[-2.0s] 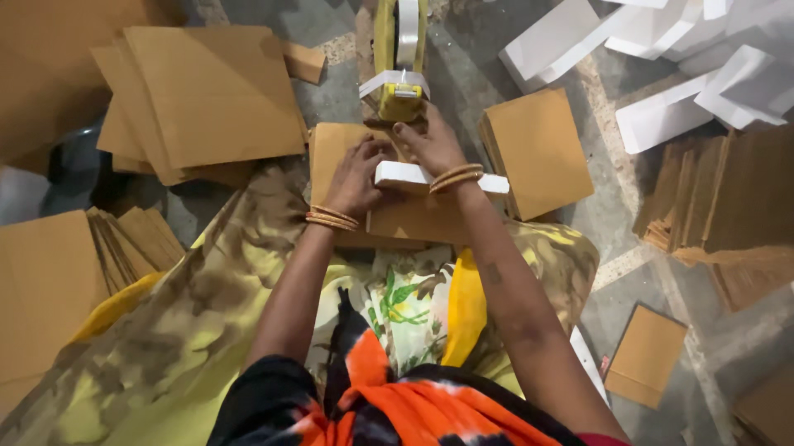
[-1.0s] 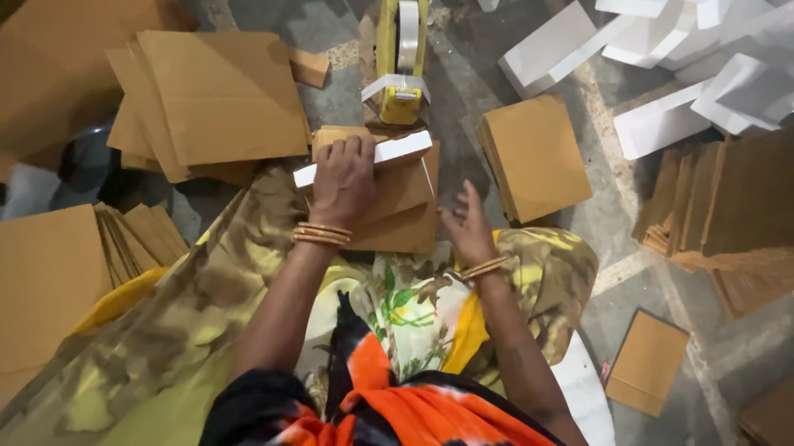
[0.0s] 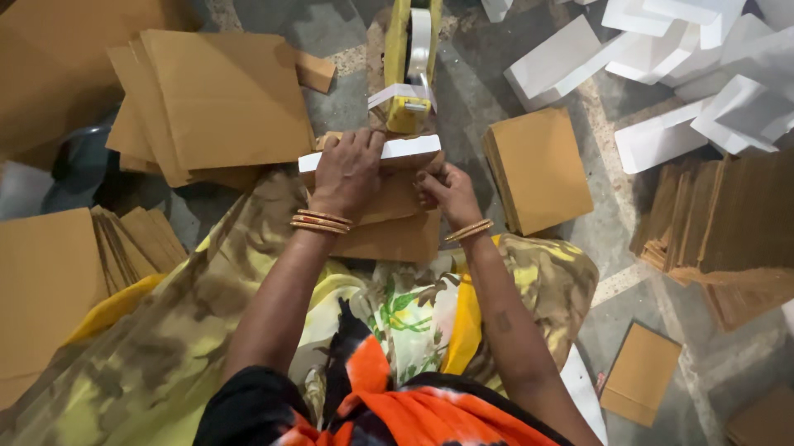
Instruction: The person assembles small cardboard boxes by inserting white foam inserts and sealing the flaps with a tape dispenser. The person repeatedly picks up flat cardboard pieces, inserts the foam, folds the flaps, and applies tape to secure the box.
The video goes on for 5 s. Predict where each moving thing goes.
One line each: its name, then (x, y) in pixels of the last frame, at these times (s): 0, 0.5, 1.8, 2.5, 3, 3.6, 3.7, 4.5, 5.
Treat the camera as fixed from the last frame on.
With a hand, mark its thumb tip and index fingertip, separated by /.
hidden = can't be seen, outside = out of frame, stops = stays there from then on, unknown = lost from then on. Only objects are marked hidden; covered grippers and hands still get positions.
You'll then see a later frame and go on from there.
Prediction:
white foam corner insert with cardboard cover: (378, 171) (380, 173) (390, 189) (404, 194) (417, 192) (444, 175) (443, 175) (445, 184) (444, 201)
left hand: (375, 164)/(378, 145) (376, 170)/(381, 149) (396, 187)/(399, 170) (360, 181)/(366, 156) (377, 184)/(381, 158) (400, 175)/(404, 148) (408, 174)/(403, 150) (403, 186)/(402, 154) (404, 199)/(404, 174)
right hand: (423, 177)/(423, 177) (426, 171)/(445, 152) (440, 169)/(446, 145) (460, 197)/(446, 161) (429, 106)/(425, 109) (406, 190)/(402, 183) (405, 192)/(401, 183) (417, 133)/(433, 86) (413, 155)/(421, 121)

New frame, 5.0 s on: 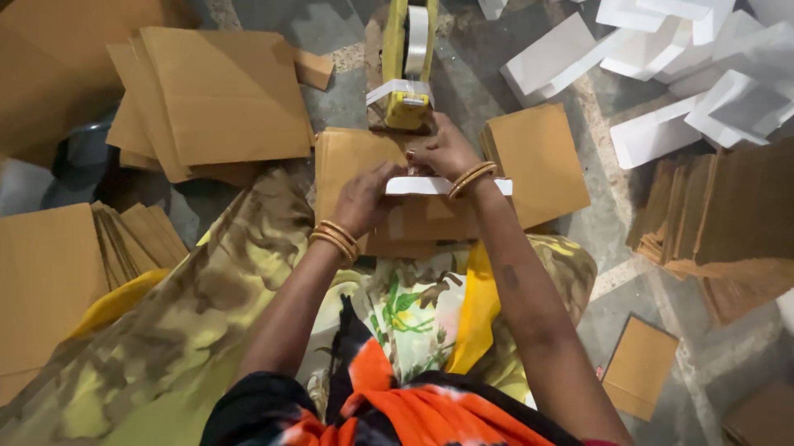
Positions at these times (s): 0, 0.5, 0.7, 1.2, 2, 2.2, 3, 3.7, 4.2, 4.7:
white foam corner insert with cardboard cover: (443, 201) (444, 198) (443, 197) (446, 196) (399, 176) outside hidden hidden hidden hidden
white foam corner insert: (558, 63) (558, 63) (558, 63) (558, 63) (558, 63) (558, 63) (558, 63) (558, 63) (570, 63) (543, 86)
large brown cardboard sheet: (226, 95) (226, 95) (226, 95) (226, 95) (226, 95) (226, 95) (231, 99) (273, 84) (240, 93) (329, 126)
small brown cardboard sheet: (540, 165) (540, 165) (540, 165) (540, 165) (540, 165) (540, 165) (537, 170) (560, 157) (556, 171) (556, 171)
left hand: (403, 199)/(403, 174) (403, 197)/(395, 170) (406, 197)/(395, 165) (410, 195)/(410, 168) (357, 179)/(353, 147) (94, 89)/(86, 64) (241, 151)/(176, 100) (240, 128)/(203, 89) (196, 124)/(182, 121) (274, 162)/(271, 150)
right hand: (412, 155)/(420, 121) (403, 155)/(403, 145) (407, 159)/(403, 143) (409, 146)/(410, 141) (443, 201)/(452, 157) (496, 173)/(516, 148) (521, 181)/(564, 163) (538, 166)/(582, 147) (535, 91)/(563, 70) (579, 142)/(618, 105)

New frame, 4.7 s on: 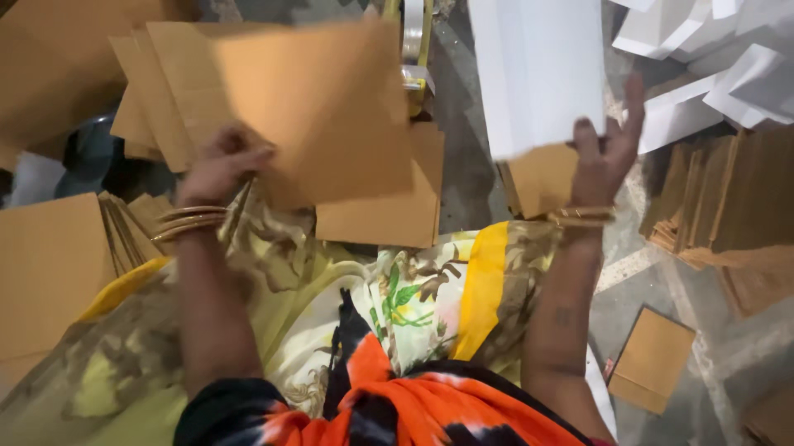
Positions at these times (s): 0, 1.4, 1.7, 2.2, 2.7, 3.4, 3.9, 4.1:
white foam corner insert: (540, 68) (381, 201) (380, 199) (385, 179) (402, 181) stops
large brown cardboard sheet: (316, 114) (379, 163) (383, 152) hidden hidden hidden hidden hidden
small brown cardboard sheet: (546, 177) (546, 177) (546, 177) (546, 177) (546, 177) (550, 150) (557, 154) (560, 153)
left hand: (265, 152)/(262, 140) (343, 195)/(325, 141) (342, 195)/(337, 153) (344, 177)/(329, 148) (372, 172)/(363, 146) (374, 170)/(375, 143) (381, 171)/(381, 139) (396, 169)/(385, 134)
right hand: (578, 127)/(620, 87) (454, 201)/(439, 175) (448, 201)/(444, 169) (437, 172)/(446, 148) (446, 179)/(458, 151) (508, 177)/(559, 137) (551, 160)/(552, 145) (551, 160)/(554, 142)

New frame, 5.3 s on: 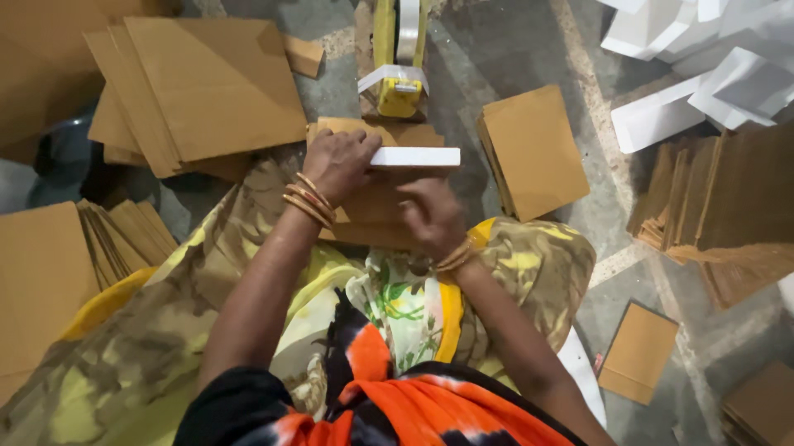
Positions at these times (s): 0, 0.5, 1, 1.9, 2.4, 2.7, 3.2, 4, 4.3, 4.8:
white foam corner insert: (397, 157) (395, 155) (373, 137) (372, 130) (374, 134) (376, 138) (378, 143) (377, 147) (381, 147) (415, 155)
small brown cardboard sheet: (385, 196) (387, 197) (380, 179) (378, 171) (380, 172) (382, 173) (384, 176) (383, 189) (385, 188) (405, 192)
left hand: (382, 174)/(371, 149) (381, 178)/(370, 147) (361, 147)/(364, 127) (365, 142)/(362, 128) (374, 151)/(366, 128) (365, 143)/(367, 126) (370, 149)/(370, 129) (368, 162)/(369, 139) (367, 157)/(373, 140) (355, 160)/(356, 137)
right hand: (416, 209)/(414, 189) (437, 163)/(448, 131) (428, 134)/(421, 123) (418, 160)/(419, 160) (431, 152)/(437, 114) (426, 113)/(431, 78) (419, 124)/(432, 80) (445, 142)/(436, 125) (410, 167)/(424, 141) (445, 174)/(449, 168)

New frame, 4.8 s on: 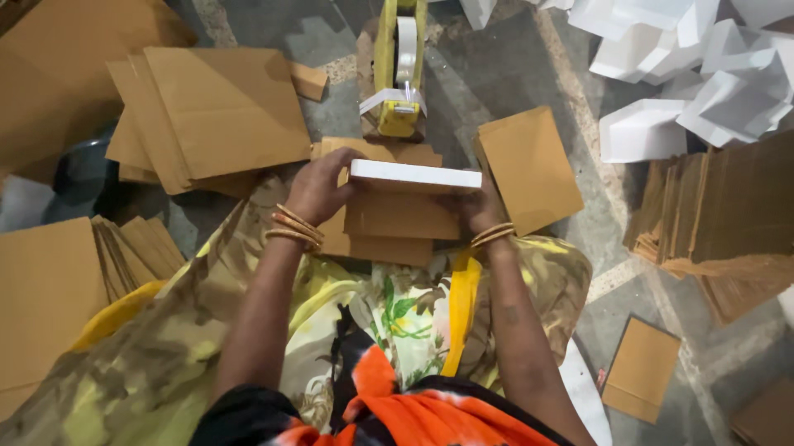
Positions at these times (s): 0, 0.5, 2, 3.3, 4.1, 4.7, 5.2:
white foam corner insert: (416, 175) (416, 176) (432, 168) (436, 194) (460, 144) (350, 163) (356, 169)
small brown cardboard sheet: (406, 211) (410, 211) (428, 206) (428, 229) (451, 188) (366, 205) (368, 210)
creased brown cardboard sheet: (376, 245) (376, 245) (376, 245) (376, 245) (321, 181) (312, 188) (312, 188)
left hand: (357, 181)/(358, 159) (362, 184)/(363, 160) (390, 186)/(390, 152) (391, 203)/(395, 178) (421, 180)/(421, 138) (372, 170)/(383, 144) (378, 173)/(383, 144)
right hand: (445, 193)/(449, 187) (424, 92)/(419, 97) (408, 131)/(418, 91) (396, 158)/(401, 140) (471, 202)/(482, 183) (377, 261)/(376, 248) (422, 186)/(411, 149)

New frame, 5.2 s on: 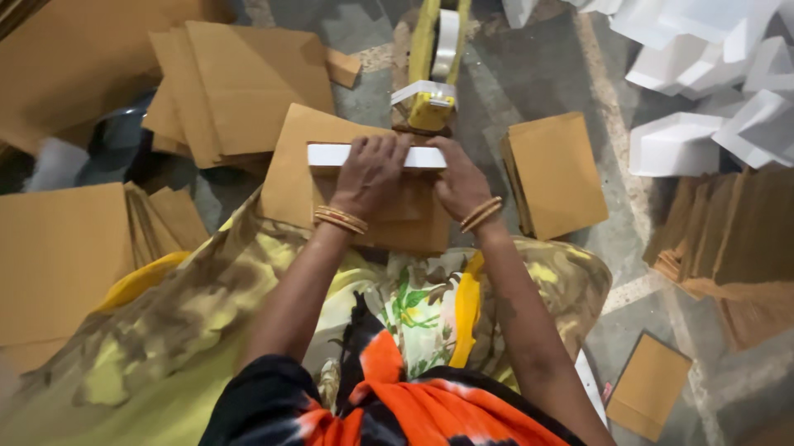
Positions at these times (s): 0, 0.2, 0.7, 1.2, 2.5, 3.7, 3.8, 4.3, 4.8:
white foam corner insert: (376, 156) (383, 160) (381, 158) (386, 158) (379, 138) (382, 142) (385, 145) (385, 178) (390, 176)
small brown cardboard sheet: (385, 198) (387, 202) (389, 201) (395, 197) (386, 184) (391, 186) (394, 187) (397, 215) (399, 216)
left hand: (398, 162)/(405, 133) (405, 163)/(413, 133) (404, 170)/(410, 134) (398, 165)/(412, 140) (396, 150)/(406, 124) (396, 154)/(414, 126) (398, 153)/(414, 127) (404, 184)/(420, 161) (404, 187)/(421, 166)
right hand: (441, 178)/(433, 140) (446, 186)/(439, 147) (432, 187)/(439, 131) (452, 94)/(444, 94) (428, 184)/(427, 180) (433, 123)/(446, 81) (432, 128)/(448, 85) (441, 165)/(456, 122) (465, 165)/(463, 149)

